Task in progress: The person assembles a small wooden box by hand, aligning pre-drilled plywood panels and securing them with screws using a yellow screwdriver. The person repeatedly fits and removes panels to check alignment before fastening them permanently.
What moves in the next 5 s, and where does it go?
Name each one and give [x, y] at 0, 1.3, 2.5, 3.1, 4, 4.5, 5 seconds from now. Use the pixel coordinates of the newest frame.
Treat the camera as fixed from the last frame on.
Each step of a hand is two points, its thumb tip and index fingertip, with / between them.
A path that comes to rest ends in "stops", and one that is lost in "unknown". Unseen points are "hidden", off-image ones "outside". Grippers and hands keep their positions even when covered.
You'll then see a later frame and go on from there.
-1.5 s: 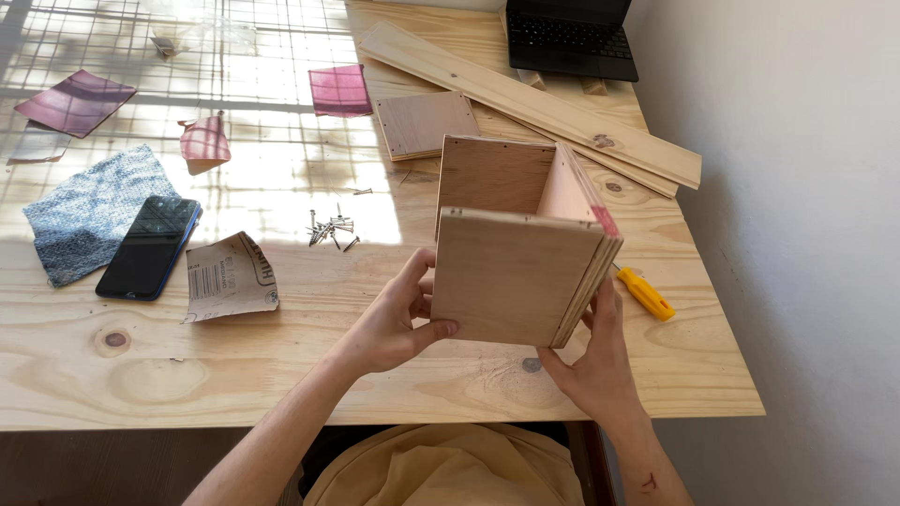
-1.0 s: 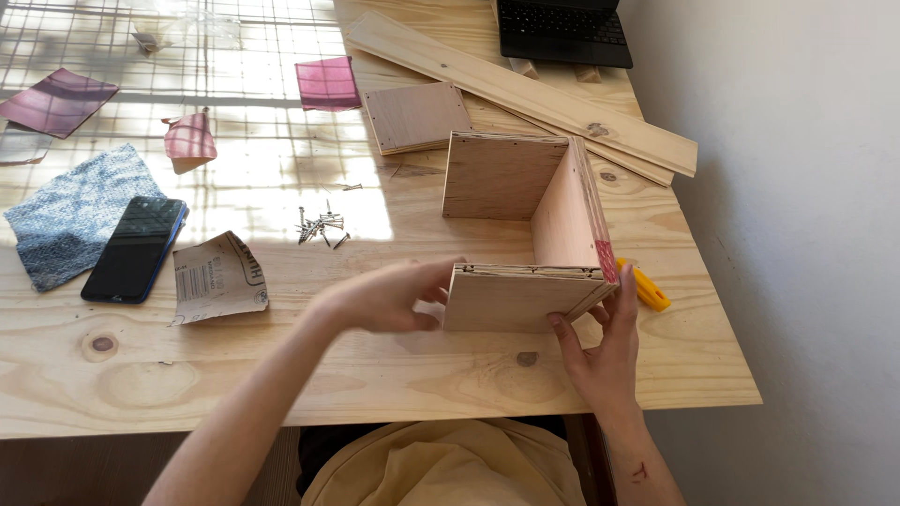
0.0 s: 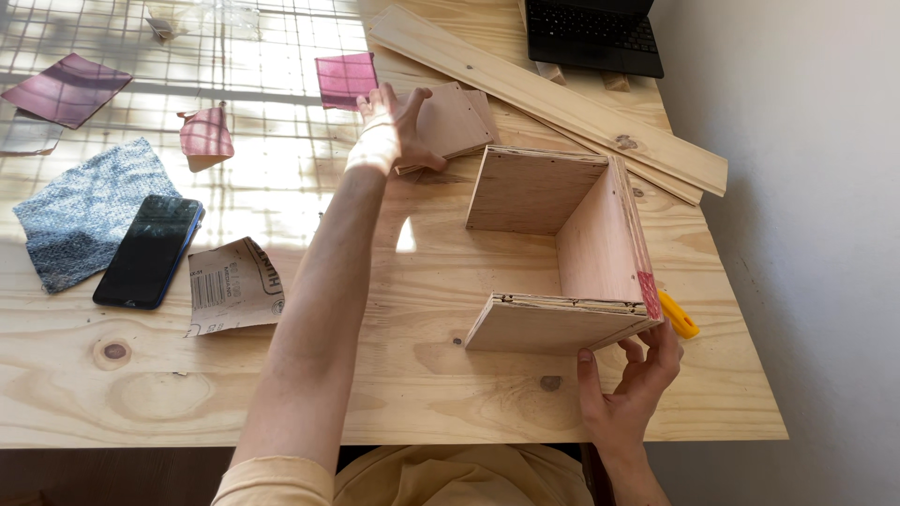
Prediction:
three-sided plywood box assembly: [565, 249] [581, 269] [592, 262] [593, 248] [599, 254] [590, 249] [624, 267]
square pre-drilled plywood panel: [439, 124] [455, 289] [487, 288] [463, 284] [447, 275] [445, 271] [437, 272]
left hand: [444, 171]/[430, 95] [472, 331]/[441, 217] [500, 347]/[445, 226] [489, 346]/[424, 213] [479, 318]/[404, 205] [480, 324]/[396, 212] [469, 323]/[393, 216]
right hand: [586, 356]/[659, 322] [605, 315]/[650, 280] [603, 316]/[624, 278] [618, 304]/[694, 252] [584, 312]/[639, 267] [545, 330]/[594, 302] [576, 335]/[628, 323]

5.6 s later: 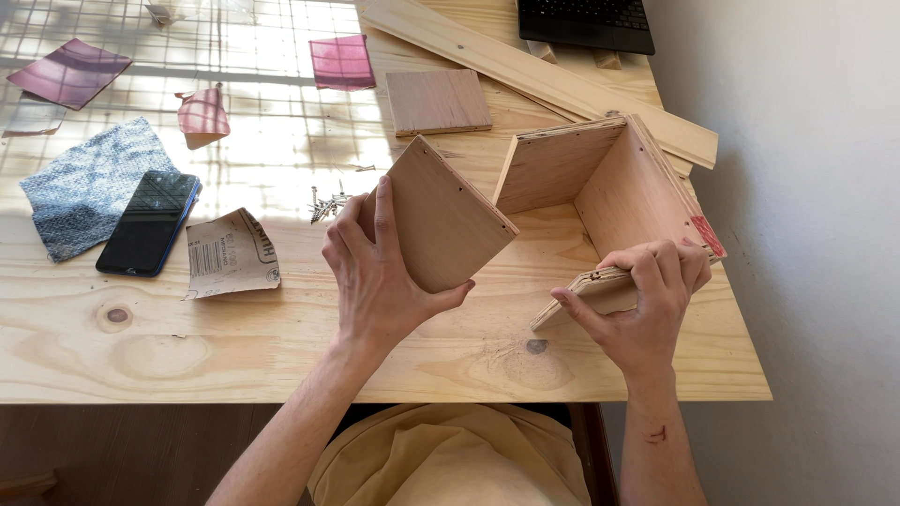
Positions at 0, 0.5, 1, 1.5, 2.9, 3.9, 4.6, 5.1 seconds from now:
three-sided plywood box assembly: [612, 214] [602, 222] [636, 242] [636, 242] [594, 244] [559, 251] [558, 237] [560, 235]
square pre-drilled plywood panel: [436, 221] [461, 218] [530, 209] [631, 122] [434, 207] [427, 196] [440, 195] [429, 199]
left hand: [467, 291]/[383, 178] [459, 334]/[424, 153] [484, 314]/[508, 144] [546, 231]/[578, 44] [393, 262]/[453, 166] [390, 239]/[455, 174] [416, 211]/[462, 197] [381, 225]/[429, 188]
right hand: [554, 289]/[603, 270] [527, 309]/[566, 291] [719, 288]/[734, 257] [701, 279]/[758, 240] [618, 357]/[642, 316] [676, 142]/[641, 183] [698, 151]/[655, 187] [701, 155]/[666, 195]

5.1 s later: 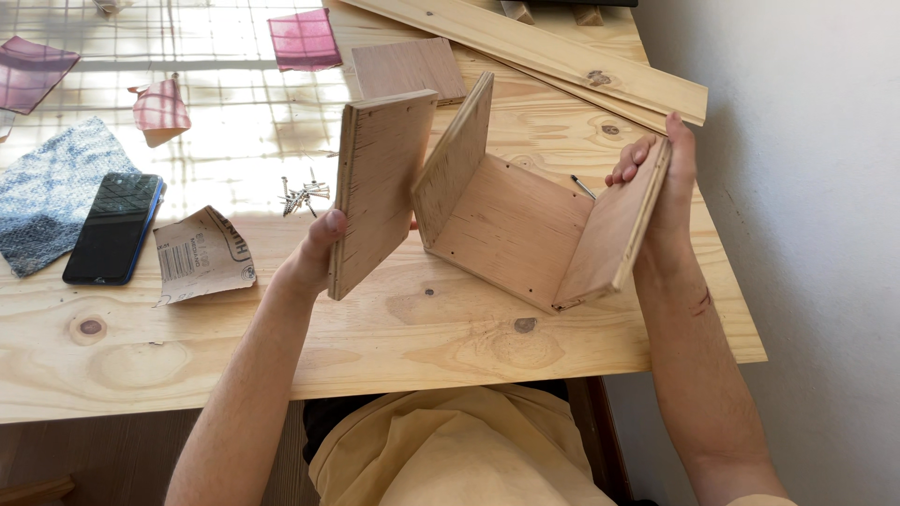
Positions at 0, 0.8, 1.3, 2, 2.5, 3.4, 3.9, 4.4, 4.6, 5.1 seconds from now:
three-sided plywood box assembly: [532, 214] [599, 196] [606, 191] [566, 203] [537, 221] [525, 236] [514, 228] [521, 234] [517, 230] [562, 226]
square pre-drilled plywood panel: [382, 188] [406, 192] [430, 139] [402, 144] stops
left hand: [342, 218]/[396, 173] [435, 244]/[400, 144] [467, 174]/[404, 116] [481, 181]/[468, 135] [441, 164]/[426, 175] [411, 219]/[441, 183] [407, 202]/[422, 176] [419, 224]/[439, 180] [403, 238]/[426, 187] [440, 226]/[454, 184]
right hand: [680, 115]/[645, 161] [728, 140]/[704, 163] [764, 137]/[732, 170] [595, 294]/[597, 288] [497, 378]/[526, 369] [534, 348]/[635, 305] [519, 365]/[660, 273] [552, 376]/[618, 273] [547, 377]/[616, 266] [640, 298]/[648, 206]

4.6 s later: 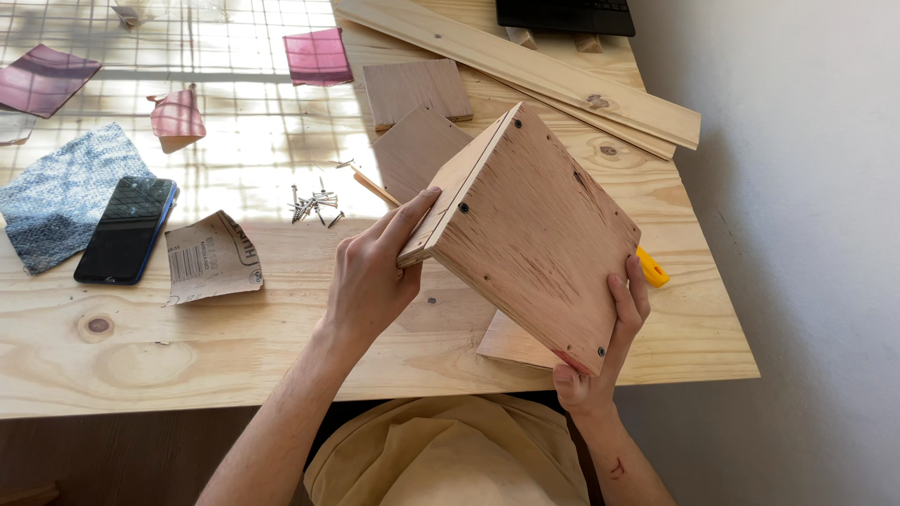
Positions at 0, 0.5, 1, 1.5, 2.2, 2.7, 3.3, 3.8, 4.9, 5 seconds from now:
three-sided plywood box assembly: [525, 239] [567, 236] [553, 237] [597, 199] [565, 240] [556, 251] [546, 254] [545, 255] [556, 278] [555, 271]
square pre-drilled plywood panel: [418, 156] [418, 156] [418, 156] [418, 156] [418, 156] [421, 155] [464, 180] [464, 177] [512, 183] [498, 178]
left hand: [413, 244]/[438, 195] [449, 234]/[464, 194] [451, 215]/[445, 214] [471, 147]/[461, 132] [459, 99]/[452, 112] [451, 204]/[395, 128] [430, 229]/[436, 145] [429, 224]/[457, 143] [445, 191]/[425, 140] [437, 189]/[416, 139]
right hand: [552, 380]/[618, 276] [643, 303]/[649, 219] [548, 338]/[625, 254] [656, 274]/[669, 236] [623, 295]/[632, 266] [586, 320]/[619, 298] [570, 327]/[597, 303] [570, 328]/[603, 302] [556, 332]/[593, 306] [558, 333]/[594, 305]

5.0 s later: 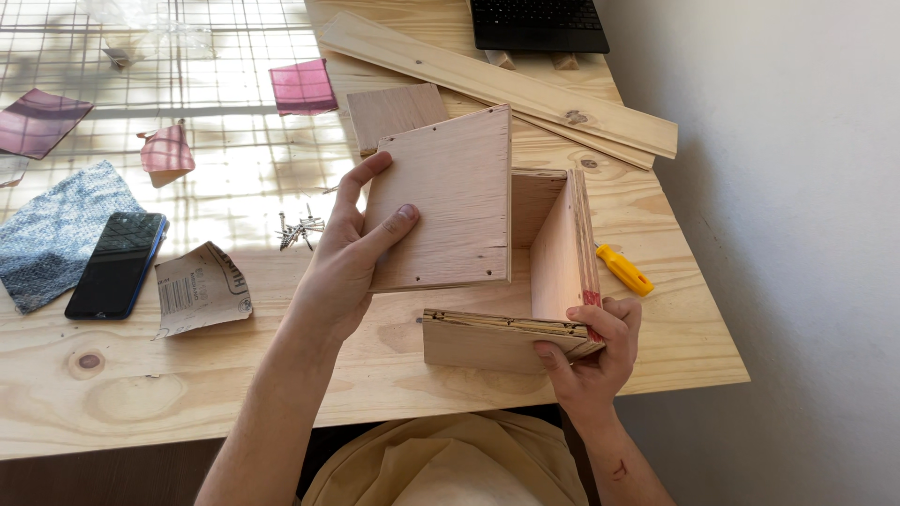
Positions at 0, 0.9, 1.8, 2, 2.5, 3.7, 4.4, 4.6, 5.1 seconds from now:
three-sided plywood box assembly: [534, 281] [527, 276] [565, 270] [567, 265] [550, 265] [569, 280] [583, 284] stops
square pre-drilled plywood panel: [439, 201] [397, 213] [320, 212] [319, 200] [322, 205] [337, 255] [376, 287] [384, 291] [382, 293]
left hand: [410, 208]/[389, 161] [372, 216]/[371, 192] [300, 228]/[308, 202] [302, 228]/[322, 204] [319, 233]/[350, 213] [309, 263]/[302, 251] [353, 289]/[341, 273] [361, 292]/[345, 273] [374, 297]/[343, 271]
right hand: [540, 343]/[574, 313] [525, 343]/[570, 328] [694, 197]/[651, 205] [680, 190]/[641, 202] [654, 216]/[626, 238] [687, 233]/[650, 254] [690, 238]/[656, 255] [688, 245]/[655, 259] [687, 254]/[653, 261]

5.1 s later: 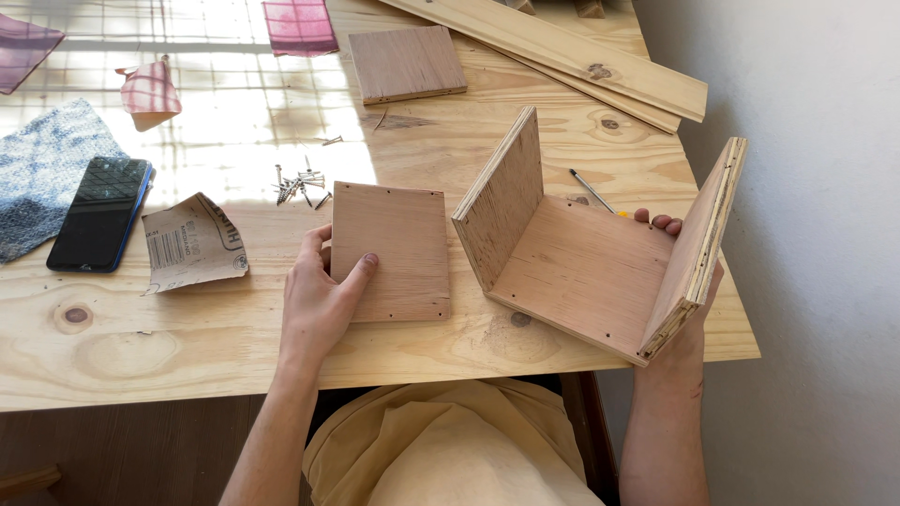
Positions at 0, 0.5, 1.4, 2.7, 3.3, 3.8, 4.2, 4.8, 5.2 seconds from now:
three-sided plywood box assembly: [593, 253] [593, 254] [592, 251] [560, 221] [486, 162] [483, 170] [477, 172] [479, 171] [471, 171]
yellow screwdriver: [605, 202] [605, 202] [605, 202] [605, 202] [615, 216] [631, 246] [641, 285] [675, 279] [661, 274]
left hand: [376, 258]/[343, 229] [380, 258]/[343, 253] [491, 246]/[473, 253] [497, 116]/[485, 97] [424, 131]/[418, 147] [452, 163]/[489, 146] [476, 171]/[525, 162] [487, 175]/[531, 163] [478, 175]/[525, 161]
right hand: [712, 224]/[674, 230] [707, 236]/[670, 236] [702, 231]/[668, 234] [541, 352]/[566, 318] [603, 230]/[621, 191] [639, 259]/[643, 228] [640, 299]/[654, 276] [757, 297]/[750, 263] [786, 295]/[738, 259]

